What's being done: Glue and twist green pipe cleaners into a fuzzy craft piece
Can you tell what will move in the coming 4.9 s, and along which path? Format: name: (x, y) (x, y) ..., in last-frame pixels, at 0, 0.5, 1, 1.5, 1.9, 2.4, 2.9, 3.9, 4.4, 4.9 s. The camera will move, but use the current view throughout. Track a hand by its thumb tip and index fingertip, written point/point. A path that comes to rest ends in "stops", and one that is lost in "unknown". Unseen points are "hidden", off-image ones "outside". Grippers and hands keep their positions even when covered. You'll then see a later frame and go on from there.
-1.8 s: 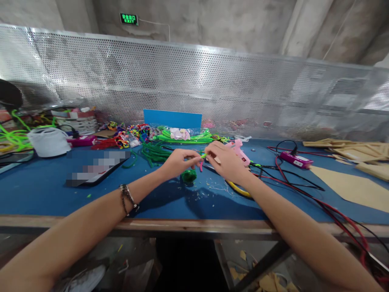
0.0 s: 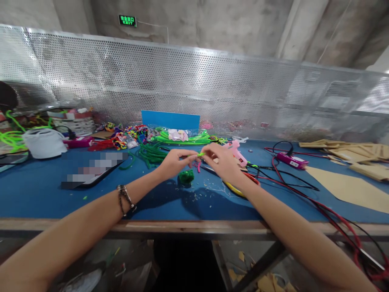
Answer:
dark green fuzzy craft piece: (186, 177) (186, 177) (186, 177) (186, 177) (186, 177) (186, 177) (186, 177) (192, 171) stops
short lime green pipe cleaner: (200, 155) (199, 155) (200, 154) (200, 153) (199, 152) (197, 158) (202, 156) (195, 166) hidden hidden
left hand: (197, 158)/(200, 163) (197, 158)/(197, 164) (198, 159)/(200, 167) (196, 162)/(196, 167) (198, 157)/(198, 167) (197, 162)/(198, 170) (192, 185)/(198, 174) (195, 180)/(196, 177) stops
right hand: (202, 156)/(200, 158) (203, 155)/(202, 158) (202, 154)/(201, 155) (201, 160)/(199, 163) (200, 155)/(200, 155) (200, 159)/(200, 164) (204, 158)/(205, 161) (198, 173)/(196, 177) (197, 172)/(196, 176) (228, 137)/(220, 141)

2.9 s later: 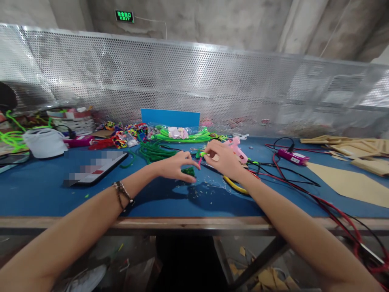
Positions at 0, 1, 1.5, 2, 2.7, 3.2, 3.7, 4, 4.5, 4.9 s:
dark green fuzzy craft piece: (188, 172) (192, 168) (192, 168) (194, 169) (194, 168) (195, 169) (194, 169) (195, 170) (191, 169) (181, 167)
short lime green pipe cleaner: (202, 154) (196, 164) hidden hidden hidden hidden hidden hidden hidden hidden
short lime green pipe cleaner: hidden hidden hidden hidden hidden hidden (263, 155) (258, 156) (297, 122) (196, 176)
left hand: (193, 182)/(199, 172) (196, 177)/(196, 175) (195, 176)/(193, 174) (194, 176)/(194, 174) (194, 177)/(198, 171) (194, 178)/(198, 170) (193, 178)/(198, 171) (193, 178)/(197, 172) (183, 173)/(199, 170) (183, 176)/(185, 166)
right hand: (205, 156)/(205, 159) (198, 170)/(196, 175) (197, 170)/(197, 174) (228, 134)/(220, 138) (246, 159)/(241, 159) (256, 158)/(245, 155) (258, 159)/(253, 161) (254, 162)/(251, 164) (291, 128)/(282, 125) (205, 171)/(200, 172)

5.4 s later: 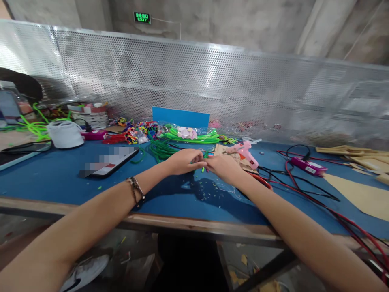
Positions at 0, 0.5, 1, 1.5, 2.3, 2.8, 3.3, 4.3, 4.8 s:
short lime green pipe cleaner: (210, 162) (206, 156) (203, 157) (206, 155) (207, 162) (208, 164) (207, 161) (201, 164) (203, 161)
left hand: (206, 165)/(201, 163) (201, 157)/(205, 154) (206, 159)/(202, 166) (206, 160)/(203, 165) (205, 159)/(207, 165) (206, 165)/(210, 171) (206, 164)/(211, 170) unknown
right hand: (204, 165)/(207, 169) (211, 157)/(209, 158) (206, 160)/(205, 158) (206, 156)/(207, 157) (210, 158)/(211, 163) (210, 162)/(207, 169) (208, 158)/(209, 162) (209, 159)/(211, 165) (211, 158)/(212, 161)

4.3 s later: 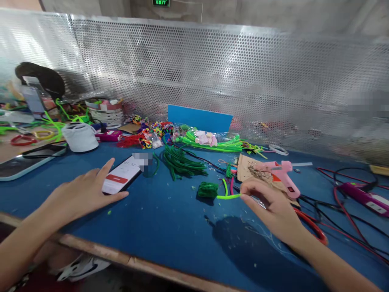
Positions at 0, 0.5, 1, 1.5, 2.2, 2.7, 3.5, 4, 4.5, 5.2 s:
short lime green pipe cleaner: (229, 197) (231, 193) (230, 194) (227, 198) (241, 195) hidden hidden (238, 196) stops
right hand: (241, 194)/(243, 202) (244, 191)/(244, 196) (243, 193)/(244, 198) (241, 195)/(242, 202) (244, 194)/(242, 198) (241, 200)/(230, 201) (239, 200)/(230, 199) (242, 197)/(243, 202) (241, 195)/(240, 197) (240, 195)/(236, 197)

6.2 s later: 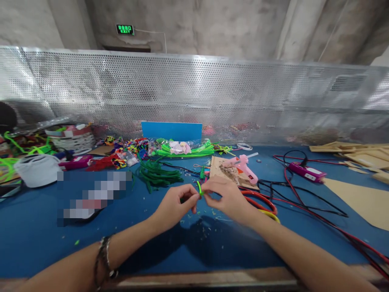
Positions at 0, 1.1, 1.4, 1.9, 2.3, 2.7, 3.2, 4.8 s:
dark green fuzzy craft piece: hidden hidden hidden hidden (183, 194) (190, 201) (190, 201) (195, 205)
short lime green pipe cleaner: (201, 192) (200, 192) (199, 191) (199, 189) (200, 188) (194, 196) hidden hidden
left hand: (200, 195)/(197, 205) (200, 193)/(198, 203) (199, 192)/(196, 203) (195, 201)/(202, 203) (183, 196)/(189, 179) (186, 206)/(192, 195) (187, 211)/(194, 201) unknown
right hand: (204, 194)/(202, 198) (200, 194)/(198, 197) (200, 191)/(201, 195) (200, 197)/(199, 199) (203, 189)/(202, 192) (198, 195)/(198, 198) (197, 209)/(197, 214) (207, 187)/(203, 191)

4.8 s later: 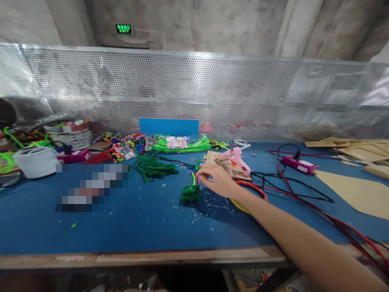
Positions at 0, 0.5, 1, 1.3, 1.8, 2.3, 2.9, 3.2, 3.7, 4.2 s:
short lime green pipe cleaner: (194, 179) (194, 179) (194, 179) (194, 179) (194, 179) (189, 179) (190, 177) (188, 182) (185, 185) (186, 188)
right hand: (200, 176)/(196, 180) (200, 177)/(196, 181) (200, 178)/(189, 180) (197, 184)/(192, 188) (200, 179)/(197, 180) (196, 187)/(193, 189) (192, 179)/(191, 181) (189, 184)/(188, 185) (190, 177)/(192, 180) (187, 186)/(190, 187)

